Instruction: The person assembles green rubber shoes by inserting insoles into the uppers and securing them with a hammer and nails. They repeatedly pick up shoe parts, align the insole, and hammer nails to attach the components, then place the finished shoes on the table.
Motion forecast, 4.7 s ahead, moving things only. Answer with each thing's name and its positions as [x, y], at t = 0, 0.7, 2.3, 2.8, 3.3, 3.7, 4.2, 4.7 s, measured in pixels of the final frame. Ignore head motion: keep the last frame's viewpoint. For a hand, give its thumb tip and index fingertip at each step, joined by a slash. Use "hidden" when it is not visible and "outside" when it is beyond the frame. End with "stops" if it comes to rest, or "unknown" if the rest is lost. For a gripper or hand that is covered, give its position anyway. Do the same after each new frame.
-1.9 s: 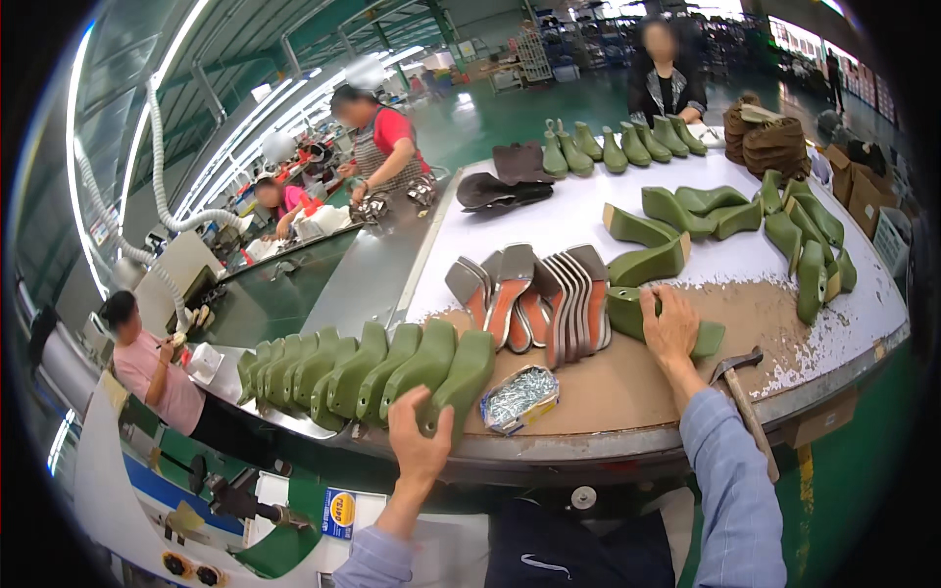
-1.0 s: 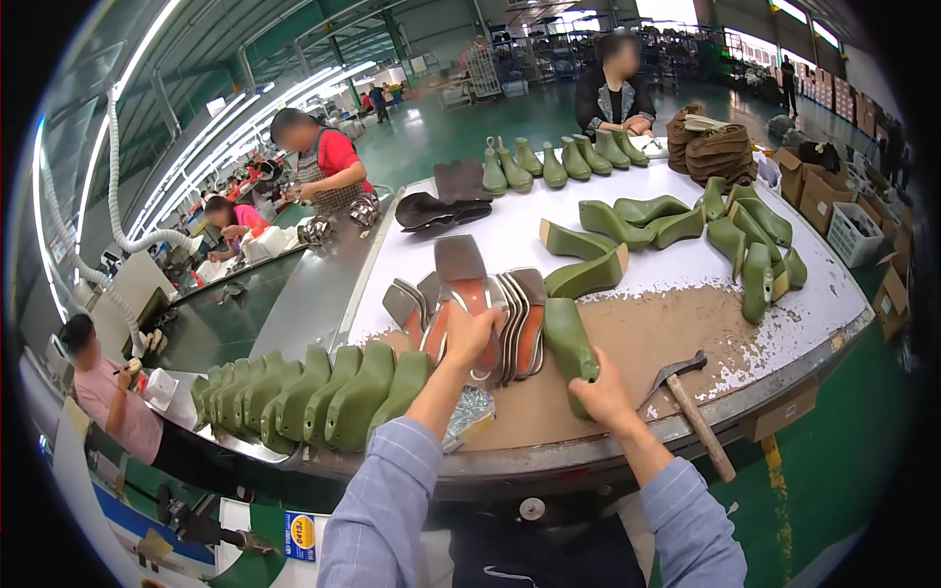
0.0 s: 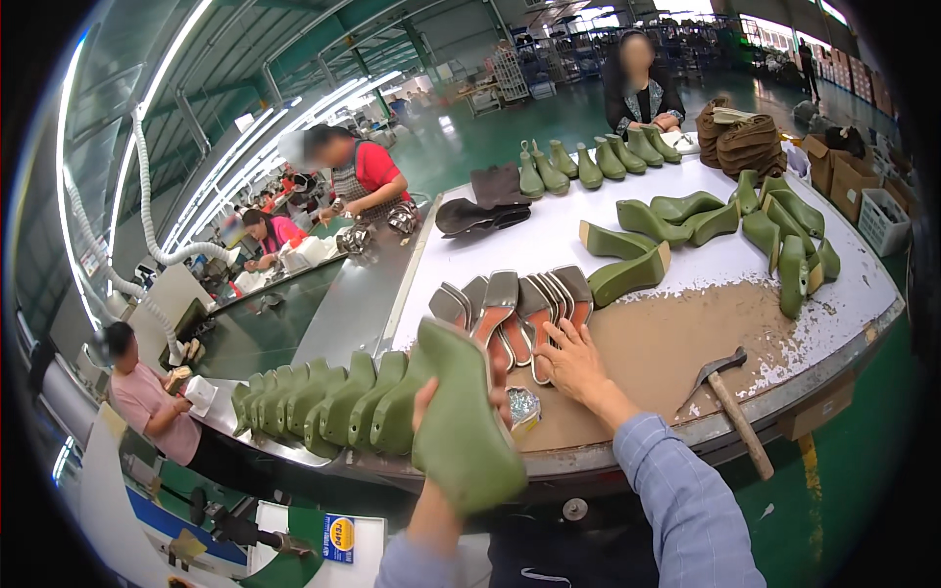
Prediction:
hammer with wooden handle: [732, 407] [732, 407] [732, 407] [736, 416] [683, 496] [698, 483] [733, 463] [788, 402]
green shoe last: [463, 419] [508, 521] [521, 509] stops
orange and grey insole: [525, 390] [504, 499] [522, 501] [526, 502] [525, 502] [530, 504] [526, 507] [521, 505]
left hand: [432, 382]/[486, 358] [441, 484]/[444, 456] [563, 500]/[565, 489] [567, 501]/[569, 497] [573, 503]/[573, 497] [550, 525]/[555, 484] [551, 529]/[556, 491] [554, 526]/[553, 492]
right hand: [541, 359]/[539, 350] [575, 517]/[566, 481] [615, 497]/[621, 458] [743, 462]/[752, 423] [692, 535]/[694, 496] [704, 523]/[707, 492] [731, 529]/[752, 477] [748, 519]/[781, 456]

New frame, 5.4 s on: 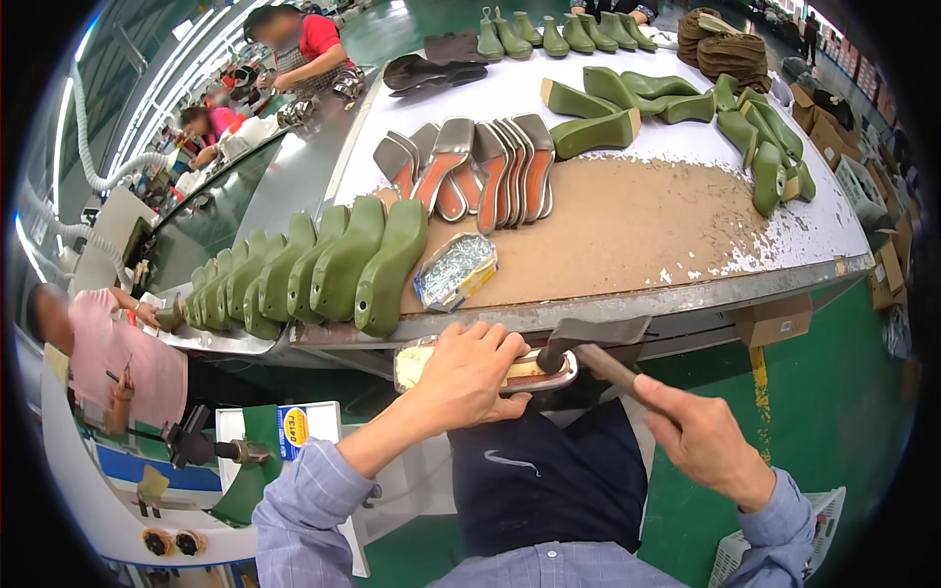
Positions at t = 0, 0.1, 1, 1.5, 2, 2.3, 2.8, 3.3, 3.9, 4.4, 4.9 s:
hammer with wooden handle: [617, 375] [649, 325] [695, 257] stops
small tray of nails: [456, 270] [456, 270] [522, 253] [524, 260] stops
green shoe last: [487, 378] [484, 377] [478, 384] [431, 247] [431, 261] [432, 252] stops
pair of green shoe lasts: [278, 270] [278, 270] [278, 270] [278, 270] [278, 270] [278, 270] [278, 270] [278, 270] [285, 261] [217, 280] [211, 268]
pair of green shoe lasts: [241, 276] [241, 276] [241, 276] [241, 276] [241, 276] [241, 276] [245, 269] [195, 296] [185, 282] stops
left hand: [524, 397]/[517, 354] [526, 392]/[520, 351] [546, 291]/[545, 262] [464, 316]/[415, 272] [385, 359]/[370, 337] [279, 343]/[263, 335] [251, 290]/[230, 298] [195, 314]/[174, 318] [287, 295]/[262, 290] [216, 294]/[195, 296] [350, 288]/[322, 271]
right hand: [659, 408]/[656, 366] [669, 374]/[665, 337] [529, 400]/[512, 353] [469, 309]/[476, 283] [450, 352]/[459, 270] [457, 340]/[459, 249] [468, 347]/[467, 259] [471, 368]/[471, 276] [453, 350]/[456, 269] [451, 354]/[460, 279] [448, 347]/[453, 269]

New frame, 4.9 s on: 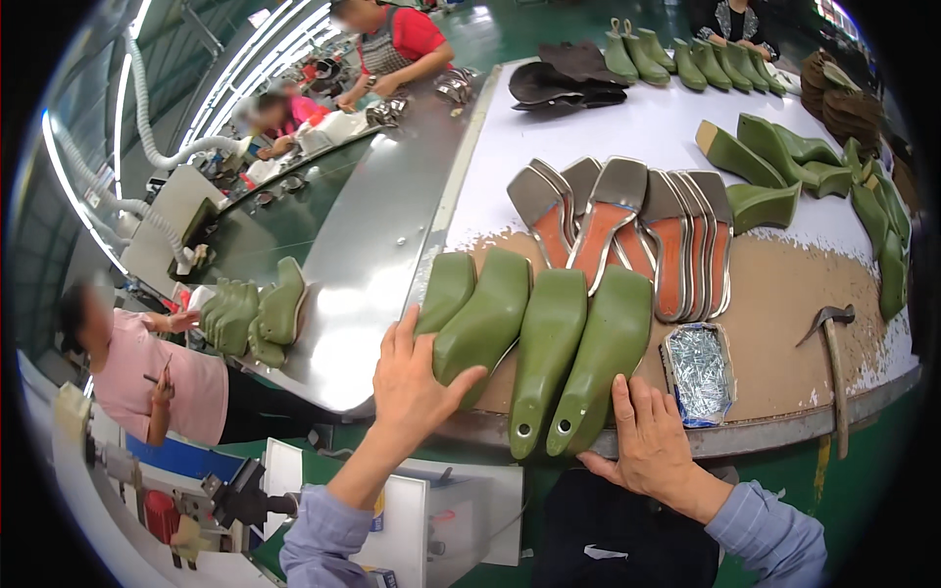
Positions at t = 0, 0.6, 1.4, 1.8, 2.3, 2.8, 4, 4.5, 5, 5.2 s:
green shoe last: [603, 357] [603, 357] [428, 339] [359, 321] stops
green shoe last: [547, 357] [547, 357] [388, 334] [332, 332] [332, 332] hidden hidden hidden hidden hidden
pair of green shoe lasts: [468, 316] [309, 305] stops
green shoe last: [773, 150] [773, 150] [773, 150] [773, 150] [773, 150] [773, 150] [773, 150] [773, 150] [773, 150] [800, 213]
orange and grey insole: [607, 218] [607, 218] [607, 218] [607, 218] [544, 224] [533, 350] [518, 369] [533, 371] [549, 429] [549, 438]
green shoe last: [762, 206] [762, 206] [762, 206] [762, 206] [762, 206] [759, 207] [757, 253] [757, 253] [761, 266] [776, 282]
green shoe last: [828, 179] [828, 179] [828, 179] [828, 179] [828, 179] [828, 179] [829, 201] [872, 306] stops
green shoe last: [807, 147] [807, 147] [807, 147] [807, 147] [807, 147] [807, 147] [790, 169] [825, 211] stops
left hand: [473, 372]/[435, 343] [327, 318]/[300, 300] [399, 381]/[369, 371] [503, 299]/[477, 267] [548, 274]/[551, 271] [515, 389]/[510, 371] [512, 410]/[465, 383] [523, 406]/[510, 383] [535, 440]/[516, 404] [516, 444]/[517, 411]
right hand: [588, 458]/[620, 378] [585, 460]/[615, 379] [591, 449]/[601, 396] [589, 455]/[598, 409] [582, 463]/[587, 432] [809, 202]/[816, 182] [816, 177]/[820, 155] [799, 246]/[801, 230] [773, 298]/[774, 283] [831, 235]/[827, 253]

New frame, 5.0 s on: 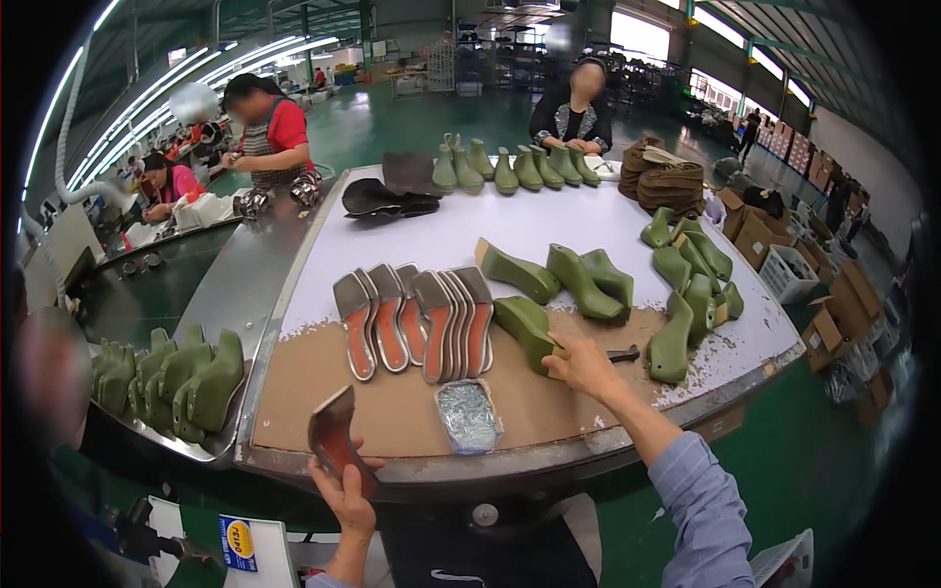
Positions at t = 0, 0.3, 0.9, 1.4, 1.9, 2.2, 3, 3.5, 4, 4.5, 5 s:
hammer with wooden handle: [625, 357] [625, 357] [625, 357] [625, 357] [625, 357] [625, 357] [625, 357] [625, 357] [625, 357] [625, 357] [660, 397]
green shoe last: [582, 284] [592, 285] [569, 383] [443, 522] [437, 531] [438, 519] [442, 523] [444, 521] [436, 519] [449, 520] [451, 521]
orange and grey insole: [340, 441] [341, 448] [428, 462] [436, 464] [430, 511] [435, 498] [448, 503] [450, 503] [420, 499] [454, 511] [455, 512]
left hand: [345, 464]/[330, 440] [331, 466]/[333, 446] [397, 459]/[430, 447] [411, 497]/[453, 480] [357, 515]/[346, 475] [408, 474]/[415, 444] [454, 408]/[467, 402] [477, 480]/[484, 446] [466, 500]/[478, 490] [480, 503]/[480, 498] [488, 505]/[486, 500]
right hand: [544, 355]/[551, 344] [619, 296]/[621, 311] [650, 306]/[639, 293] [471, 575]/[482, 512] [489, 533]/[486, 507] [483, 526]/[476, 506] [483, 529]/[477, 509] [485, 526]/[473, 512] [484, 528]/[480, 506] [526, 510]/[529, 477] [664, 441]/[668, 415]

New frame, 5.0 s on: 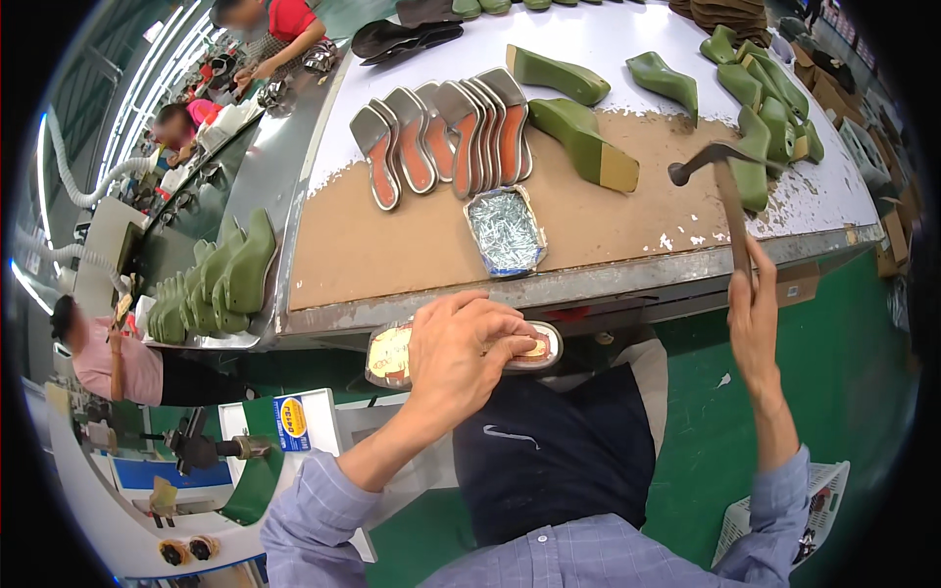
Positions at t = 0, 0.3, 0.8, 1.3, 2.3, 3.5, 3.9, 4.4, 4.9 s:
hammer with wooden handle: [732, 213] [684, 309] [678, 334] [664, 363] [842, 386] [695, 229] stops
green shoe last: [465, 363] [463, 365] [463, 361] [466, 368] [473, 371] [274, 251] stops
green shoe last: [582, 143] [582, 143] [582, 143] [582, 143] [582, 143] [582, 143] [592, 120] [631, 109] [664, 183]
left hand: [520, 343]/[519, 336] [523, 349]/[525, 336] [508, 371]/[497, 319] [507, 377]/[491, 325] [507, 375]/[489, 332] [270, 289]/[251, 288] [415, 251]/[345, 197] [535, 81]/[545, 111] [474, 126]/[469, 123]
right hand: [738, 277]/[743, 242] [710, 392]/[722, 345] [689, 400]/[693, 355] [656, 422]/[683, 387] [722, 435]/[786, 392] [646, 215]/[658, 179] [627, 129]/[628, 130] [649, 213]/[654, 157] [731, 264]/[663, 221]

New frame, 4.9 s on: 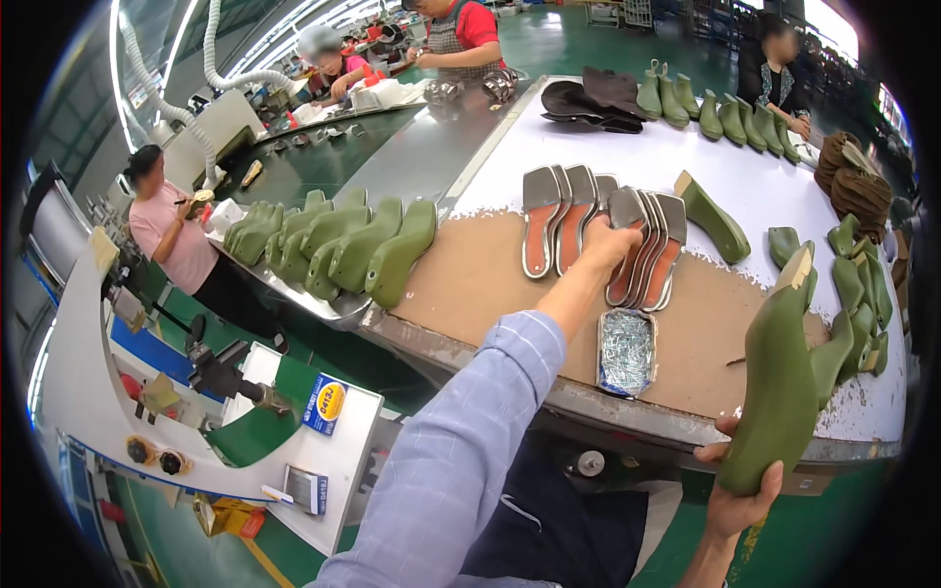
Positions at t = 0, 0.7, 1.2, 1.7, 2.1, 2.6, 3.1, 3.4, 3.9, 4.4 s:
hammer with wooden handle: [768, 415] [768, 415] [768, 415] [768, 415] [768, 415] [768, 415] [768, 415] [772, 402] [746, 471] [720, 487]
green shoe last: [775, 382] [623, 362] [555, 450] [547, 432] [539, 428] [539, 424] [544, 457] stops
orange and grey insole: [625, 240] [622, 261] [559, 418] [535, 452] [535, 452] [532, 449] [554, 450] stops
left hand: [637, 239]/[631, 231] [613, 315]/[657, 310] [509, 372]/[511, 329] [605, 360]/[620, 340] [620, 346]/[617, 335] [626, 324]/[629, 313] [594, 449]/[594, 444] [603, 453]/[603, 449] [606, 462]/[608, 456] [584, 481]/[603, 437]
right hand: [786, 460]/[755, 406] [686, 482]/[678, 384] [606, 476]/[627, 457] [594, 481]/[588, 464] [581, 479]/[582, 463] [587, 477]/[580, 460] [635, 475]/[645, 452] [771, 436]/[777, 408] [729, 530]/[755, 490] [709, 539]/[725, 501]

